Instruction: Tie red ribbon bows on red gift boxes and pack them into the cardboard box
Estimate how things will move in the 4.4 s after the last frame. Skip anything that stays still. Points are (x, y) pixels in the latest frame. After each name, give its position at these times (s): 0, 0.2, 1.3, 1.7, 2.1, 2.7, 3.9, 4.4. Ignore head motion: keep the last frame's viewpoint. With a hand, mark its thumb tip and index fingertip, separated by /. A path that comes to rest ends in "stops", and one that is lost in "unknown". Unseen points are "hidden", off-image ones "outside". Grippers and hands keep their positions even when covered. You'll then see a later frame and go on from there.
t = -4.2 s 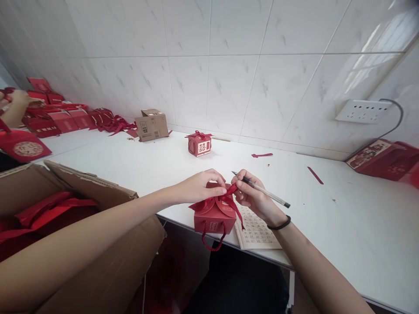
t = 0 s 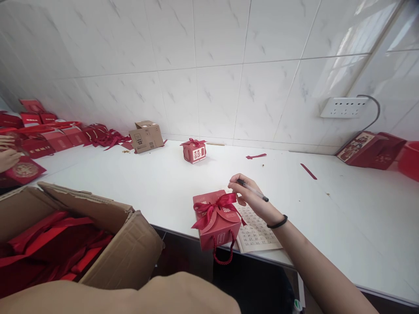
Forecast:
clear pen with black grip: (251, 189) (255, 192) (245, 214) stops
right hand: (229, 184)/(232, 186) (229, 182)/(231, 186) (224, 228)/(218, 197) stops

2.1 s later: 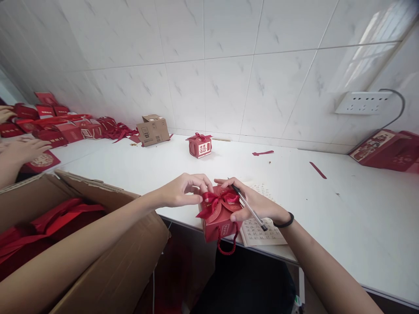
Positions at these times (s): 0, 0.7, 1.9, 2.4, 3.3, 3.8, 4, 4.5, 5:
left hand: (206, 200)/(205, 203) (203, 191)/(199, 192) (214, 199)/(197, 205) (211, 213)/(200, 220) (204, 233)/(189, 243) (206, 253)/(188, 265) (212, 261)/(193, 272) (210, 193)/(202, 200) (208, 192)/(202, 197)

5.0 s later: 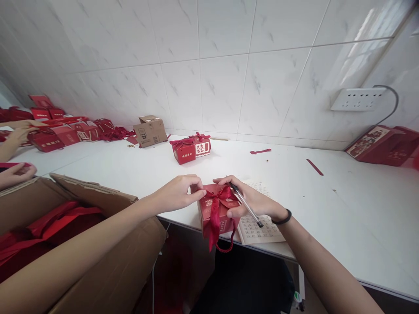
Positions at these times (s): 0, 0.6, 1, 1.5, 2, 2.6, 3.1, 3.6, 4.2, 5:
red gift box with ribbon bow: (219, 212) (219, 212) (218, 212) (218, 212) (219, 212) (219, 212) (218, 212) (219, 214) (221, 221) (217, 220)
clear pen with black grip: (246, 205) (246, 205) (246, 205) (246, 204) (246, 204) (246, 205) (246, 204) (251, 198) (250, 197) (255, 197)
left hand: (205, 192)/(200, 197) (206, 194)/(199, 199) (208, 187)/(205, 192) (207, 187)/(205, 192) (209, 191)/(205, 193) (208, 190)/(203, 188) (194, 187)/(199, 186) (212, 196)/(210, 198) (221, 206)/(217, 203) (215, 202)/(214, 204)
right hand: (226, 217)/(220, 188) (225, 216)/(220, 189) (226, 216)/(221, 189) (225, 216)/(220, 189) (225, 216)/(220, 189) (225, 217)/(220, 189) (226, 218)/(219, 189) (227, 193)/(226, 184) (225, 194)/(231, 192) (226, 189)/(230, 190)

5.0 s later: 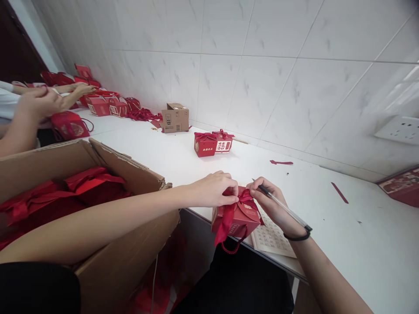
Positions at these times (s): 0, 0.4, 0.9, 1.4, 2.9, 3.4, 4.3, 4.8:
red gift box with ribbon bow: (236, 217) (236, 217) (236, 217) (236, 216) (246, 201) (247, 202) (236, 215) (234, 217)
clear pen with black grip: (282, 205) (281, 206) (281, 206) (282, 205) (276, 195) (277, 196) (275, 216) (277, 219)

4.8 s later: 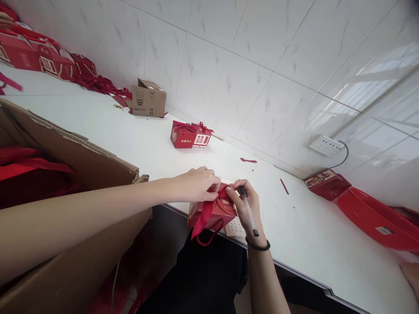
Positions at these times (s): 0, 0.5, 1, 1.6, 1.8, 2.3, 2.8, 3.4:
clear pen with black grip: (249, 210) (250, 216) (206, 250) (262, 233) (267, 241) (273, 249) (251, 212) (250, 219)
left hand: (216, 195)/(213, 196) (216, 195)/(213, 197) (217, 195)/(213, 197) (216, 194)/(213, 198) (216, 195)/(212, 198) (216, 194)/(212, 197) (214, 184)/(200, 188) (216, 183)/(203, 186)
right hand: (227, 187)/(232, 190) (234, 187)/(237, 192) (207, 221)/(200, 225) (238, 204)/(241, 210) (239, 211)/(244, 216) (244, 210)/(248, 216) (230, 187)/(235, 192) (235, 189)/(238, 195)

